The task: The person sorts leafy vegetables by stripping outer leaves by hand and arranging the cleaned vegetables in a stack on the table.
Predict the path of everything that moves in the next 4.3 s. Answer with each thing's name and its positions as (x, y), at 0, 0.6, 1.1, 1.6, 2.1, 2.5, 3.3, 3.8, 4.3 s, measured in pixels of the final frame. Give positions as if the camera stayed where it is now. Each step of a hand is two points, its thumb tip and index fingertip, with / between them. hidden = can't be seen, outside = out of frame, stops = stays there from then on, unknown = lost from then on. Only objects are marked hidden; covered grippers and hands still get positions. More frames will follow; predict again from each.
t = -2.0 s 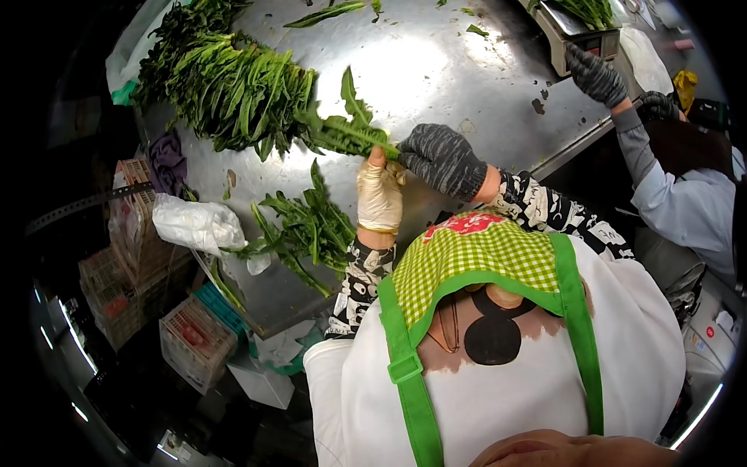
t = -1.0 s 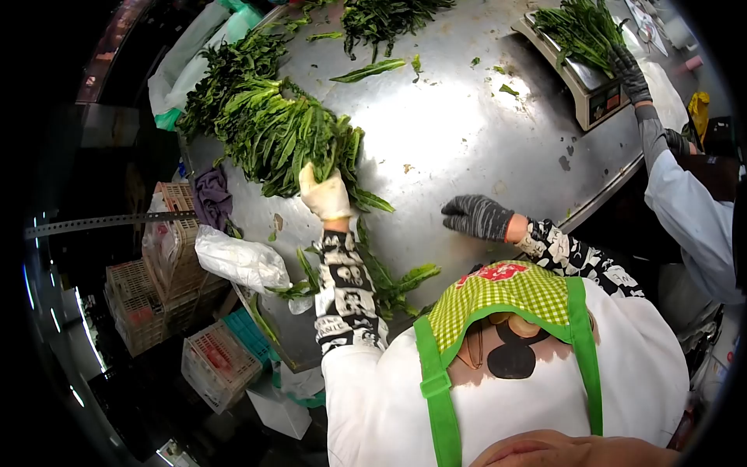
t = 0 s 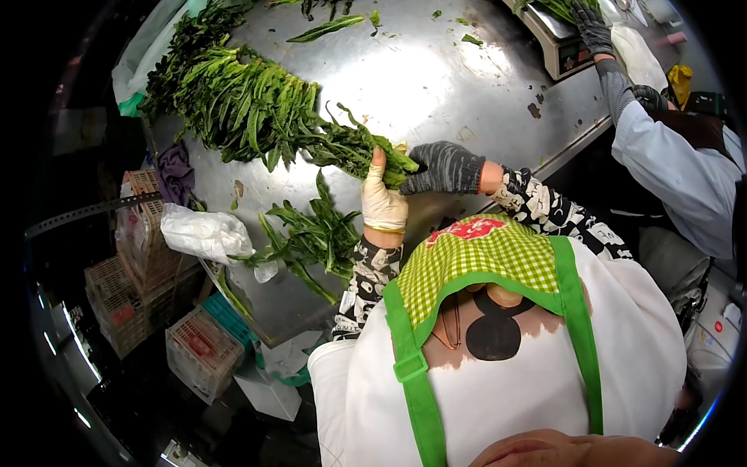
bunch of leafy greens: (356, 151) (365, 152) (373, 143) (330, 168) (402, 116) (485, 58) stops
bunch of leafy greens: hidden hidden hidden hidden hidden hidden (309, 121) (342, 151) (338, 184)
long green leaf: hidden hidden hidden (401, 135) (367, 205) (367, 205) hidden hidden hidden
left hand: (375, 149)/(388, 146) (395, 153)/(390, 146) (399, 149)/(377, 143) (351, 156)/(354, 149) (426, 153)/(409, 134) (396, 174)/(361, 133) (334, 210)/(320, 200) (347, 164)/(361, 166) (350, 168)/(353, 169)
right hand: (404, 190)/(409, 172) (410, 156)/(406, 159) (414, 161)/(407, 144) (422, 159)/(422, 146) (429, 145)/(425, 121) (482, 104)/(484, 84) (342, 107)/(335, 95) (380, 154)/(385, 164) (394, 137)/(393, 145)

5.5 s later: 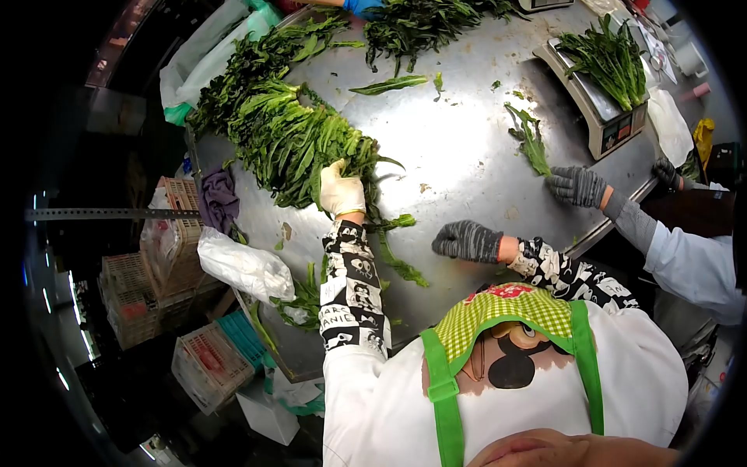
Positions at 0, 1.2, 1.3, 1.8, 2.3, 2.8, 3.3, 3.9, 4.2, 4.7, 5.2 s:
bunch of leafy greens: (360, 177) (396, 234) (385, 235) (404, 213) (385, 217) (508, 133) (511, 156) stops
bunch of leafy greens: hidden (385, 183) (385, 183) (385, 183) (385, 183) (385, 183) (372, 183) (381, 233) (395, 231) (368, 231) (375, 188)
long green leaf: hidden (440, 155) (450, 180) hidden hidden hidden hidden hidden hidden hidden hidden
long green leaf: hidden hidden hidden hidden hidden hidden hidden hidden hidden (424, 183) (418, 301)
left hand: (349, 174)/(340, 164) (416, 220)/(415, 221) (405, 221)/(405, 222) (425, 221)/(426, 222) (417, 220)/(415, 212) (462, 239)/(444, 208) (379, 269)/(361, 260) (396, 222)/(399, 222) (405, 224)/(413, 229) (391, 220)/(387, 210) (368, 198)/(360, 191)
right hand: (437, 247)/(441, 246) (445, 212)/(445, 208) (454, 204)/(455, 202) (444, 228)/(441, 224) (450, 242)/(454, 204) (506, 158)/(517, 133) (402, 177)/(408, 164) (439, 205)/(441, 205) (433, 243)/(431, 225) (445, 194)/(446, 191) (434, 213)/(434, 208)

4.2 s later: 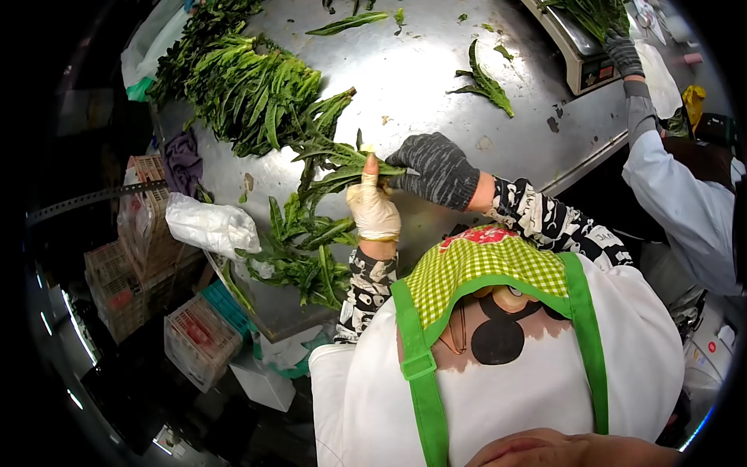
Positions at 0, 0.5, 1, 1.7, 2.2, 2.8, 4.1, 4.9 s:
bunch of leafy greens: (348, 165) (320, 168) (332, 124) (336, 146) (335, 164) (433, 131) (512, 53) (501, 79)
large bundle of leafy greens: hidden hidden hidden hidden hidden hidden (284, 99) (321, 108)
long green leaf: hidden (388, 115) (387, 247) hidden hidden hidden hidden hidden
long green leaf: hidden hidden hidden (366, 115) (405, 149) hidden hidden hidden
left hand: (364, 159)/(375, 165) (350, 156)/(346, 147) (328, 137)/(318, 131) (361, 147)/(363, 148) (352, 154)/(359, 141) (461, 170)/(456, 150) (460, 136)/(441, 95) (316, 132)/(302, 93)
right hand: (399, 179)/(396, 160) (414, 128)/(415, 125) (400, 146)/(401, 142) (402, 142)/(402, 146) (418, 160)/(420, 164) (443, 169)/(449, 122) (507, 88)/(519, 72) (459, 153)/(467, 109)

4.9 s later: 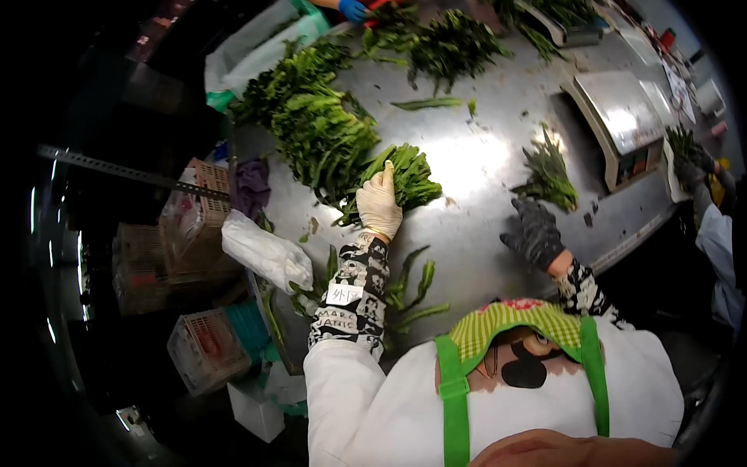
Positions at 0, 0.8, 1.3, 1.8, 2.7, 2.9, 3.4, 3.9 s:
large bundle of leafy greens: (399, 179) (418, 199) stops
bunch of leafy greens: hidden (422, 223) (426, 235) (399, 254) (404, 257) (417, 244) (408, 263) (404, 258)
left hand: (389, 198)/(385, 161) (423, 285)/(414, 259) (449, 256)/(449, 251) (416, 258)/(419, 250) (424, 247)/(437, 239) (437, 247)/(444, 239) (435, 262)/(409, 254) (426, 253)/(426, 248)
right hand: (505, 238)/(516, 201) (447, 229)/(450, 224) (463, 253)/(457, 250) (467, 286)/(464, 273) (455, 210)/(460, 220) (454, 243)/(457, 246) (449, 261)/(444, 256) (445, 218)/(450, 209)

